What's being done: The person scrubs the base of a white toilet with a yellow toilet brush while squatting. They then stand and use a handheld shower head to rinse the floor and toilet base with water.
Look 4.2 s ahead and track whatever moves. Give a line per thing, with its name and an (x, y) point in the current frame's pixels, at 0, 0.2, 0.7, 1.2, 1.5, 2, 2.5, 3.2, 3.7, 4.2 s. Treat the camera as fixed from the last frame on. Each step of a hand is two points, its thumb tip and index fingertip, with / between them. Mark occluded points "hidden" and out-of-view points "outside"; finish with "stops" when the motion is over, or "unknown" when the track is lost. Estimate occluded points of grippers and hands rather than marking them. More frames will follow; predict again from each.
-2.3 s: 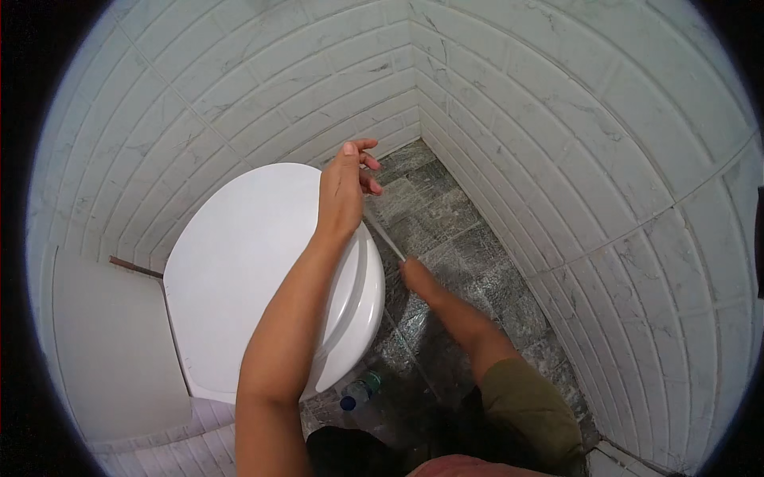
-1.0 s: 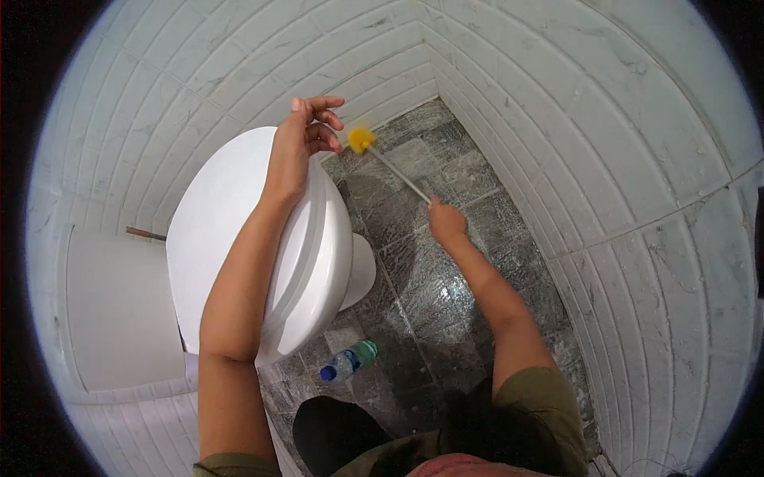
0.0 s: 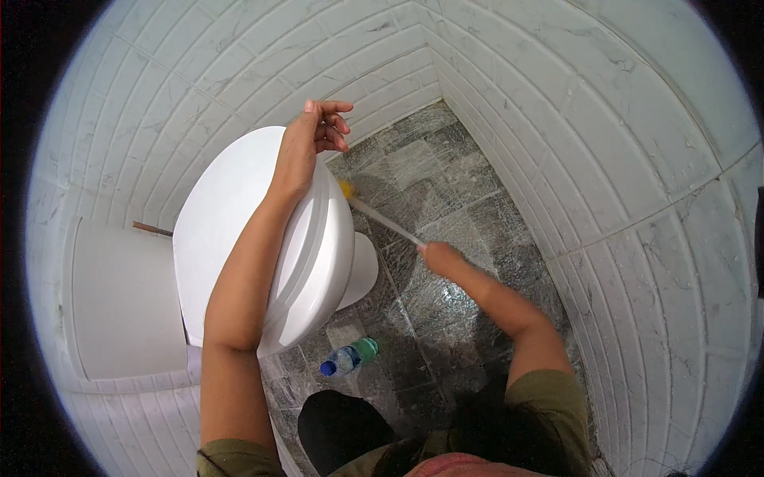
yellow toilet brush with metal handle: (389, 223) (401, 196) (421, 184) (414, 215) (462, 171) (442, 164) (445, 161) (417, 215) (469, 210) (497, 235)
left hand: (310, 98)/(350, 110) (310, 98)/(350, 110) (320, 92)/(359, 107) (318, 100)/(358, 116) (334, 100)/(367, 117) (347, 105)/(378, 123) (353, 97)/(385, 116) (339, 107)/(370, 121) (343, 103)/(361, 100) (333, 318)/(336, 314)
right hand: (419, 246)/(429, 252) (430, 222)/(439, 232) (438, 221)/(445, 231) (445, 249)/(454, 259) (480, 208)/(485, 220) (450, 203)/(455, 210) (452, 198)/(457, 209) (455, 239)/(468, 246) (496, 246)/(510, 257) (530, 271)/(539, 263)

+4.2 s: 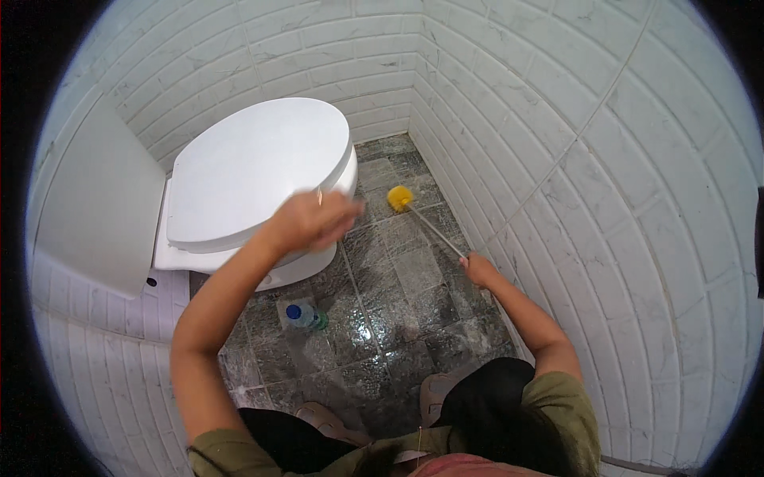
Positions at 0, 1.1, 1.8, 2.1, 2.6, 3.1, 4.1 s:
yellow toilet brush with metal handle: (436, 231) (446, 203) (469, 250) (461, 228) (496, 304) (414, 261) (399, 294)
left hand: (345, 219)/(357, 207) (314, 322)/(316, 310) (313, 319)/(314, 315) (314, 319)/(316, 314) (314, 315)/(316, 311) (305, 319)/(304, 311) (313, 316)/(307, 312)
right hand: (461, 259)/(468, 257) (470, 236)/(465, 221) (494, 292)/(490, 273) (484, 266)/(482, 249) (516, 355)/(519, 334) (445, 290)/(455, 293) (443, 318)/(455, 321)

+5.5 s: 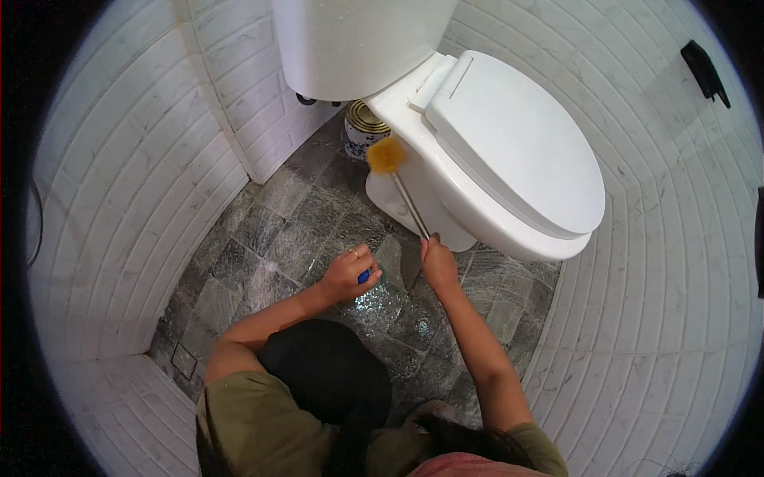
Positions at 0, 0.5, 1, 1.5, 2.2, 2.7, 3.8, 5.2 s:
yellow toilet brush with metal handle: (412, 207) (411, 227) (412, 249) (416, 244) (425, 246) (428, 262) (441, 277) (449, 268)
left hand: (378, 275)/(372, 271) (391, 276)/(383, 272) (397, 278)/(389, 273) stops
right hand: (421, 240)/(432, 243) (423, 256)/(434, 262) (428, 275)/(437, 282) (427, 275)/(433, 286) (429, 279)/(433, 289) (426, 294)/(426, 305) (445, 303)/(449, 314) (452, 283)/(460, 294)

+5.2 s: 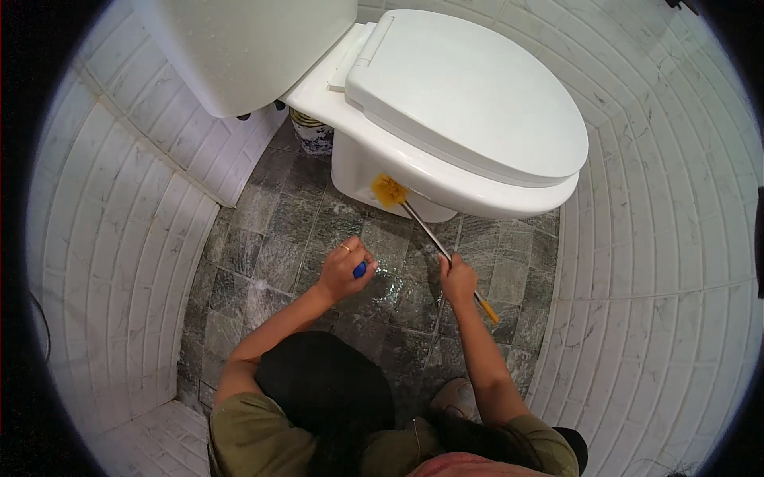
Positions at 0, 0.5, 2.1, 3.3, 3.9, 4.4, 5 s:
yellow toilet brush with metal handle: (434, 241) (445, 249) (459, 272) (432, 272) (437, 250) (422, 254) (416, 269)
left hand: (375, 263)/(366, 262) (375, 265)/(366, 264) (372, 268)/(363, 268) (371, 263)/(361, 262) (350, 289)/(357, 272) (362, 277)/(368, 259) (364, 272)/(368, 260)
right hand: (441, 257)/(453, 265) (449, 265)/(462, 271) (463, 286)/(472, 298) (430, 278)/(416, 296) (435, 254)/(412, 267) (418, 260)/(399, 278) (413, 268)/(395, 287)

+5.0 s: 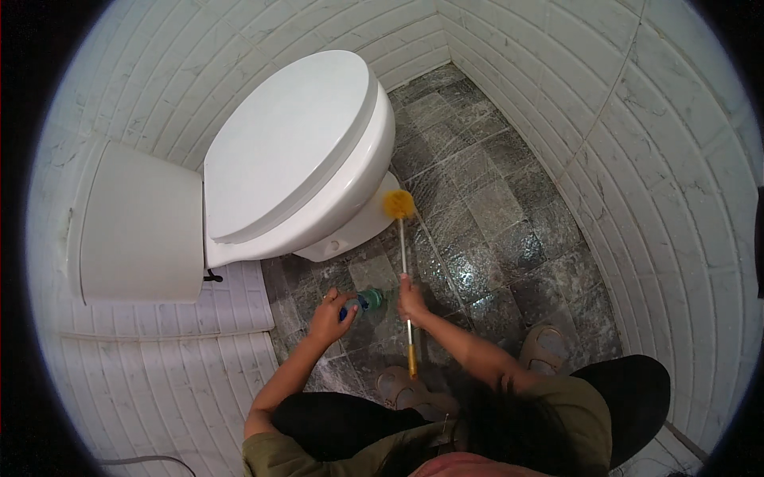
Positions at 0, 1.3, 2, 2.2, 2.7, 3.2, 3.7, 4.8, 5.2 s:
yellow toilet brush with metal handle: (405, 270) (392, 285) (414, 254) (411, 282) (411, 264) (395, 283) (471, 192) (435, 229) (437, 228)
right hand: (401, 272)/(401, 295) (391, 294)/(396, 311) (412, 256)/(409, 279) (406, 283)/(406, 304) (407, 270)/(406, 290) (401, 290)/(413, 286) (473, 196)/(484, 183) (435, 234)/(451, 225) (441, 232)/(456, 223)

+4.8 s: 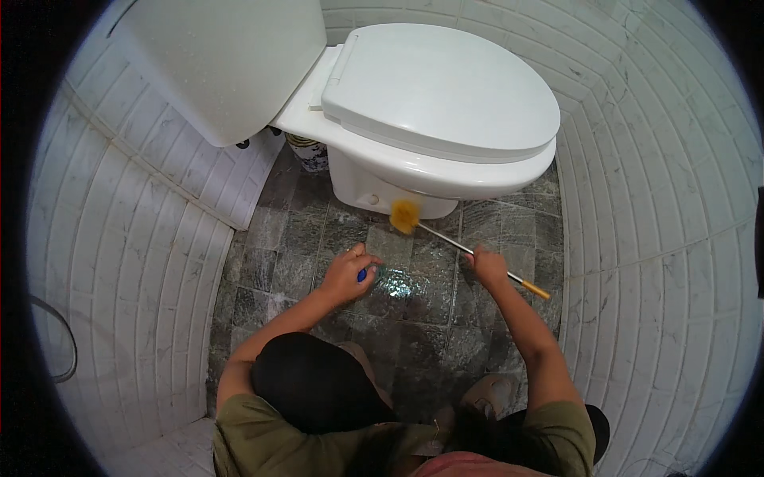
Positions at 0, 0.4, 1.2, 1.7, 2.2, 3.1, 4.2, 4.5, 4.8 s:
yellow toilet brush with metal handle: (466, 249) (466, 249) (406, 202) (404, 202) (416, 225) (406, 256) (400, 257) (411, 240) (470, 256)
right hand: (464, 253)/(479, 255) (467, 254)/(482, 256) (408, 215)/(423, 217) (408, 214)/(424, 215) (418, 235)/(433, 239) (405, 260)/(410, 271) (400, 264)/(402, 274) (415, 251)/(424, 260) (473, 267)/(485, 273)

